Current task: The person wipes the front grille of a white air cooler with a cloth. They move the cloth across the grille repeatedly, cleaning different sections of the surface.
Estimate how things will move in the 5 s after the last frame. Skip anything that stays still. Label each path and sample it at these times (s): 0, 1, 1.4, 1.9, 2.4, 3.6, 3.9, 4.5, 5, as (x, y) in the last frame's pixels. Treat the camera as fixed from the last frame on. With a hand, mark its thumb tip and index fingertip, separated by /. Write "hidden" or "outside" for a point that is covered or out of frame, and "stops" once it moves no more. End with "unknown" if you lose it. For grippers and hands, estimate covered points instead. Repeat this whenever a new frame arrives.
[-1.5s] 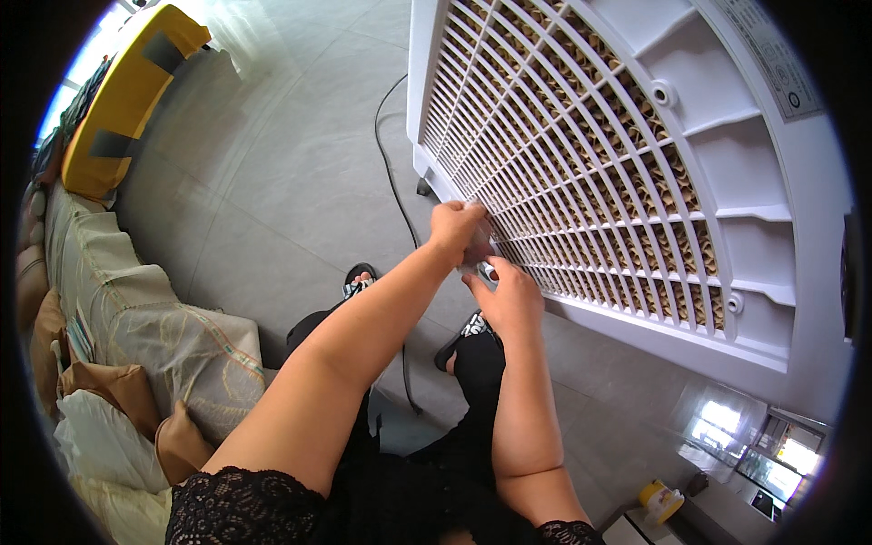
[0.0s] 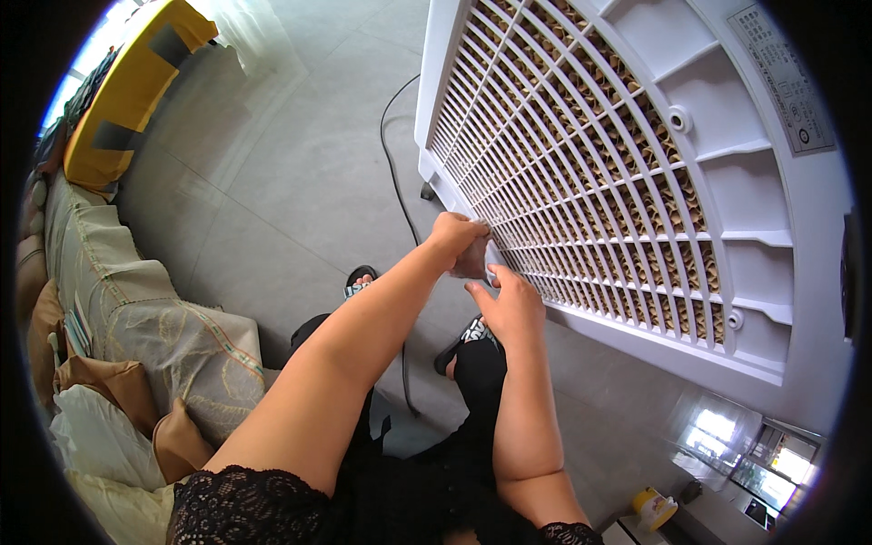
small grey-pink cloth: (473, 253) (469, 250) (465, 250) (468, 242) (472, 253) (475, 250) (484, 246) (629, 223) (638, 284)
left hand: (479, 222)/(478, 229) (480, 222)/(477, 227) (473, 209)/(473, 215) (475, 219)/(475, 224) (476, 223)/(475, 228) (484, 220)/(484, 224) (491, 215)/(489, 218) (644, 203)/(623, 195) (674, 221)/(657, 239)
right hand: (469, 287)/(492, 269) (473, 287)/(496, 270) (470, 289)/(492, 271) (471, 290)/(495, 269) (469, 291)/(492, 271) (469, 292)/(493, 271) (471, 289)/(494, 271) (504, 281)/(515, 272) (529, 304)/(537, 302)

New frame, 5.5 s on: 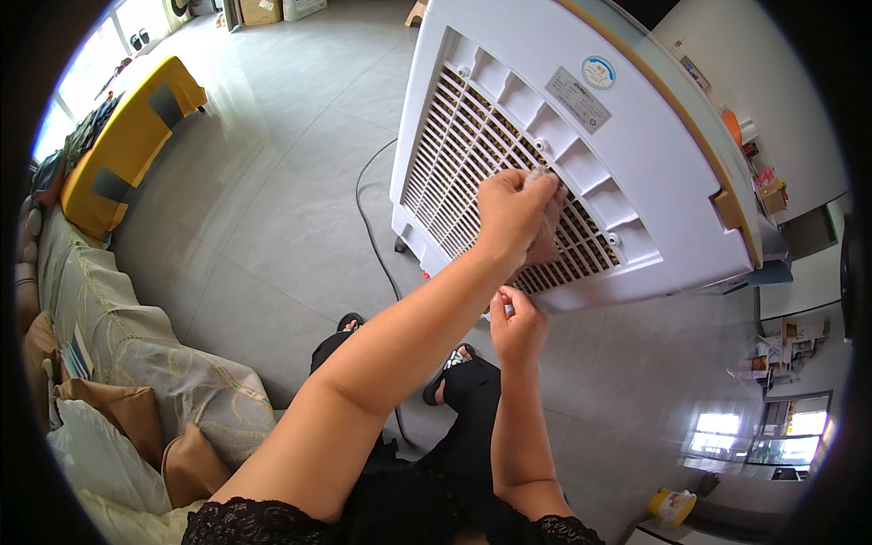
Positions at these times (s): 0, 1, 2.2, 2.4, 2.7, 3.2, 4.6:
small grey-pink cloth: (548, 218) (519, 244) (528, 238) (521, 233) (515, 235) (525, 228) (519, 218)
left hand: (553, 179)/(554, 195) (531, 193)/(527, 209) (534, 202)/(530, 212) (534, 198)/(528, 205) (518, 203)/(514, 214) (530, 208)/(528, 220) (524, 218)/(519, 219)
right hand: (494, 293)/(499, 292) (558, 269)/(562, 265) (549, 262)/(552, 253) stops

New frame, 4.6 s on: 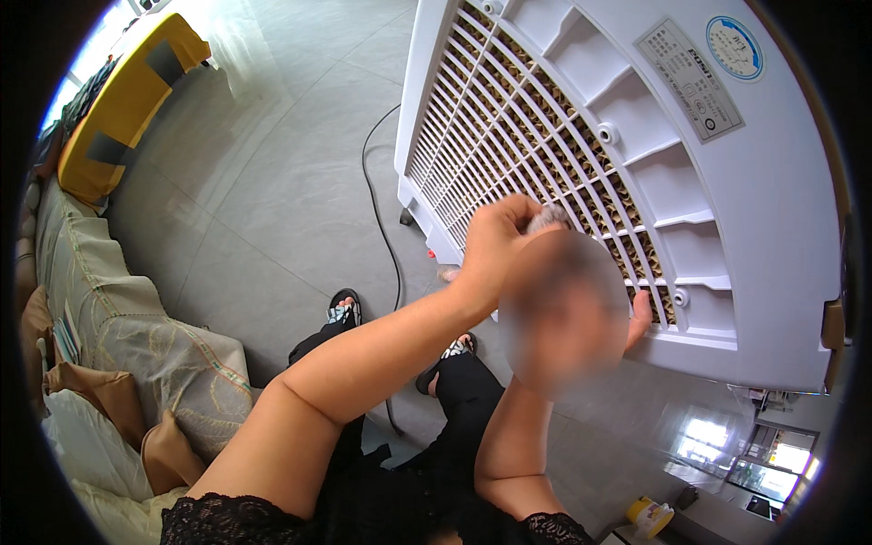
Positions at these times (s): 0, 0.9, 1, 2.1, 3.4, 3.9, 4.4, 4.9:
small grey-pink cloth: (549, 225) (552, 263) (549, 262) (533, 264) (519, 272) (510, 265) (500, 274) (477, 283)
left hand: (556, 226)/(549, 226) (554, 244)/(548, 247) (551, 239)/(548, 242) (545, 232)/(538, 240) (527, 240)/(522, 251) (520, 236)/(518, 245) (511, 245)/(511, 242) (494, 268)/(499, 264)
right hand: (583, 292)/(581, 281) (582, 292)/(580, 279) (583, 293)/(581, 280) (584, 292)/(581, 277) (583, 290)/(585, 275) (581, 290)/(582, 277) (582, 298)/(585, 286) (524, 289)/(543, 278)

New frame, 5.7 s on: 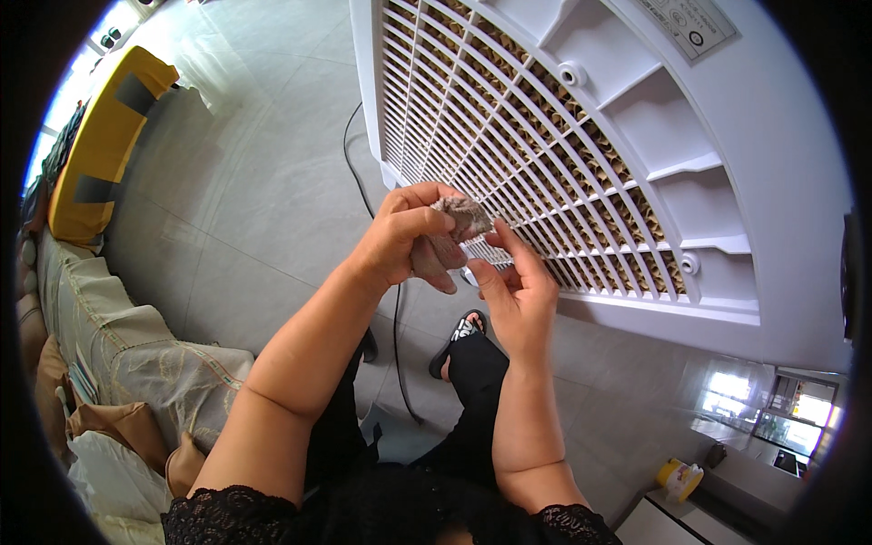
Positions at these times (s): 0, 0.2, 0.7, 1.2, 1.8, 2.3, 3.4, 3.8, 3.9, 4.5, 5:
small grey-pink cloth: (447, 238) (438, 234) (336, 163) (495, 282) (487, 241) (485, 254) (483, 249) (485, 261) (474, 247) (482, 256) (477, 242)
left hand: (440, 220)/(461, 209) (426, 198)/(449, 193) (321, 134)/(333, 124) (512, 238)/(508, 236) (493, 213)/(491, 212) (491, 212)/(489, 213) (479, 217)/(480, 221) (485, 221)/(482, 223) (480, 213)/(477, 215) (476, 209)/(474, 206) (475, 214)/(476, 216)
right hand: (473, 258)/(490, 235) (481, 258)/(482, 251) (472, 273)/(487, 257) (559, 262)/(565, 257) (556, 263)/(563, 255) (554, 259)/(560, 253) stops

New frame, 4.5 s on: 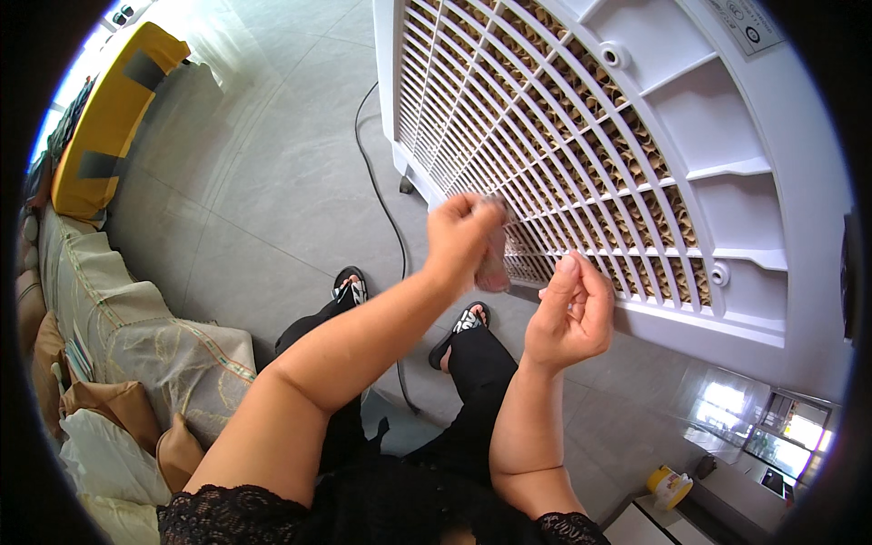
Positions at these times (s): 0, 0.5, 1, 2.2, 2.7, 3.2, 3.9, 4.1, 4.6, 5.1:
small grey-pink cloth: (493, 249) (488, 234) (491, 257) (487, 244) (482, 242) (482, 264) (486, 260) (479, 242) (486, 258) (481, 249)
left hand: (490, 199)/(488, 197) (488, 205)/(488, 207) (495, 220)/(493, 224) (492, 215)/(489, 212) (486, 209)/(484, 211) (486, 227)/(485, 227) (488, 227)/(485, 224) (482, 214)/(479, 212) (484, 231)/(485, 230) (482, 222)/(477, 221)

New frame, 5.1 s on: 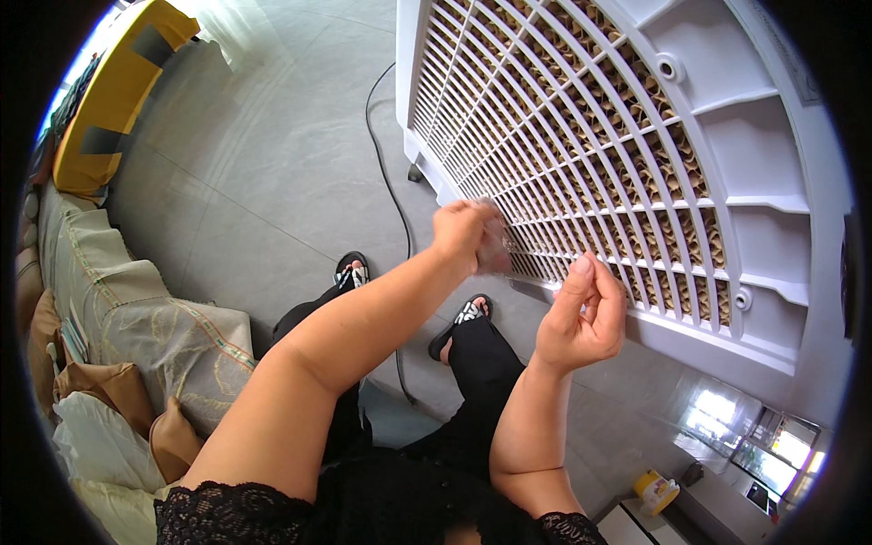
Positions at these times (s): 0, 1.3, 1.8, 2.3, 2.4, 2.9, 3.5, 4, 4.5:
small grey-pink cloth: (493, 243) (477, 230) (495, 250) (496, 245) (499, 260) (480, 273) (493, 254) (492, 257) (481, 237)
left hand: (495, 215)/(491, 213) (487, 208)/(487, 207) (497, 224)/(499, 213) (504, 214)/(502, 213) (512, 221)/(509, 222) (488, 233)/(489, 236) (496, 226)/(494, 228) (493, 223)/(494, 226) (485, 215)/(487, 212)

